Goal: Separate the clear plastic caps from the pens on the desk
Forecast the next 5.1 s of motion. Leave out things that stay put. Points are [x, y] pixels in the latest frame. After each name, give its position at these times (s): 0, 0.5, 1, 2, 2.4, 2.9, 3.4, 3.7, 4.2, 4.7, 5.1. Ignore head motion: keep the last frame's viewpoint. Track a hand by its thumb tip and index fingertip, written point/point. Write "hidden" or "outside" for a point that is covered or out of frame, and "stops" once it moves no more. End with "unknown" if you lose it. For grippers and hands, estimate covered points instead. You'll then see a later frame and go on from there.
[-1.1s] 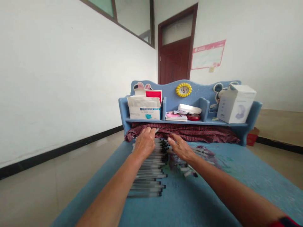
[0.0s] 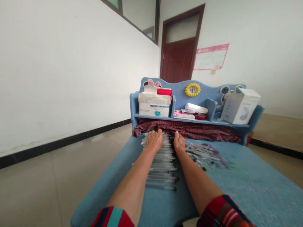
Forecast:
pile of clear pens with black tips: [162, 161] [160, 160] [153, 162] [148, 159] [148, 159] [145, 150] stops
clear plastic pen: hidden hidden hidden hidden hidden [187, 140] [189, 146] [190, 149] stops
left hand: [159, 138]/[160, 134] [158, 137]/[159, 134] [153, 136]/[154, 134] [151, 134]/[151, 132] [151, 133]/[151, 131] [184, 143]/[187, 142] [185, 148]/[187, 146] [185, 151]/[184, 152] [185, 153]/[184, 154] stops
right hand: [177, 132]/[173, 137] [170, 136]/[172, 137] [165, 136]/[167, 136] [164, 135]/[166, 134] [170, 134]/[171, 133] [189, 138]/[191, 145] [195, 143]/[200, 152] [198, 148]/[201, 152] [199, 147]/[200, 153] [198, 146]/[199, 154] [197, 147]/[197, 153]

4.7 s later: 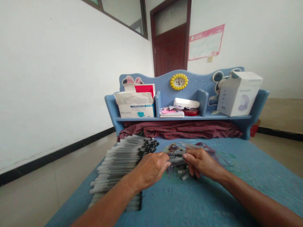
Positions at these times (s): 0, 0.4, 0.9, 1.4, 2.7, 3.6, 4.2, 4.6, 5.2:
clear plastic pen: [175, 160] [174, 159] [174, 160] [165, 157] [174, 158] [175, 162] [197, 198] [220, 172] [183, 156]
clear plastic pen cap: hidden hidden hidden hidden hidden hidden hidden [167, 193] [153, 163]
left hand: [168, 163]/[167, 164] [168, 163]/[166, 164] [167, 163]/[165, 166] [161, 160]/[157, 165] [164, 163]/[165, 163] [169, 167]/[166, 171] [184, 202]/[173, 211] [169, 201]/[159, 209] [152, 166]/[151, 167]
right hand: [182, 154]/[186, 163] [181, 156]/[184, 162] [183, 159]/[186, 158] [188, 153]/[191, 149] [188, 153]/[190, 151] [182, 163]/[181, 166] [213, 206]/[221, 214] [231, 181]/[238, 187] [186, 154]/[189, 156]

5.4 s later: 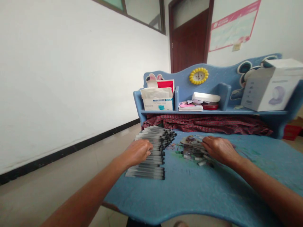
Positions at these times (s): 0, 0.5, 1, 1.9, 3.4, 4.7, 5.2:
clear plastic pen: hidden [152, 151] [191, 146] [192, 150] [192, 147] [192, 146] [170, 137]
left hand: [149, 152]/[149, 154] [148, 155]/[148, 157] [187, 150]/[187, 148] [187, 152]/[185, 152] [186, 149]/[185, 150] [185, 148]/[183, 150] [168, 138]/[164, 142]
right hand: [204, 143]/[206, 146] [201, 147]/[203, 151] [196, 143]/[202, 157] [197, 149]/[204, 159] [198, 143]/[202, 150] [200, 144]/[202, 141] [204, 146]/[201, 144]

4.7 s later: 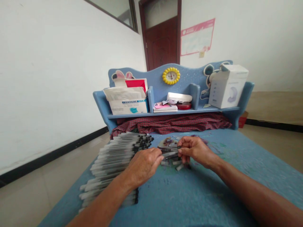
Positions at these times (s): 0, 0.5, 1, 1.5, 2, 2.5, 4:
clear plastic pen: [169, 154] [144, 148] [158, 152] [168, 157] [177, 161] [236, 162] hidden
left hand: [161, 158]/[160, 160] [142, 150]/[137, 155] [154, 156]/[151, 159] [162, 161]/[163, 160] [165, 161]/[155, 173] [161, 176]/[151, 186] [129, 210]/[131, 213]
right hand: [177, 151]/[179, 147] [181, 150]/[179, 149] [177, 148]/[175, 146] [176, 157]/[177, 162] [188, 160]/[197, 169] [246, 172]/[247, 178] [164, 189]/[174, 195]

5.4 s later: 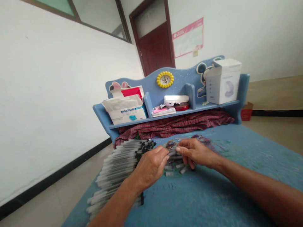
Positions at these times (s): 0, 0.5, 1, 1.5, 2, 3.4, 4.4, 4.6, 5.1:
clear plastic pen: [171, 154] [172, 155] [172, 155] [173, 157] [172, 158] [154, 159] [170, 155] [174, 157] [192, 168]
left hand: [168, 157]/[169, 159] [168, 158]/[170, 160] [169, 158]/[171, 160] [169, 159]/[172, 163] [168, 160]/[169, 167] [149, 165]/[150, 166] [161, 157]/[162, 161] [165, 161]/[162, 171] outside
right hand: [176, 151]/[179, 154] [175, 152]/[179, 156] [176, 154]/[180, 156] [176, 154]/[182, 159] [178, 155]/[180, 152] [183, 157]/[182, 158] [180, 152]/[184, 157] [185, 158]/[191, 162] unknown

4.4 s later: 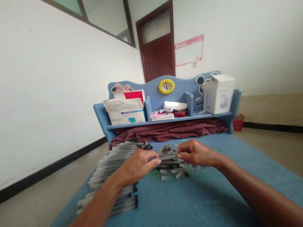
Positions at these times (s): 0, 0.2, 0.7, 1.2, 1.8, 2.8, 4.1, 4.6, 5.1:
clear plastic pen: [168, 158] [172, 160] [189, 171] [208, 183] [174, 157] hidden hidden hidden hidden
clear plastic pen: hidden hidden hidden hidden hidden [158, 160] [169, 157] [169, 157] [168, 160]
left hand: [160, 159]/[160, 164] [164, 163]/[160, 173] outside [164, 218]/[157, 226] [156, 186]/[154, 183] [152, 172]/[152, 175] [165, 160]/[166, 162] [165, 161]/[166, 163] [164, 161]/[164, 167]
right hand: [178, 156]/[182, 160] [183, 161]/[188, 165] unknown

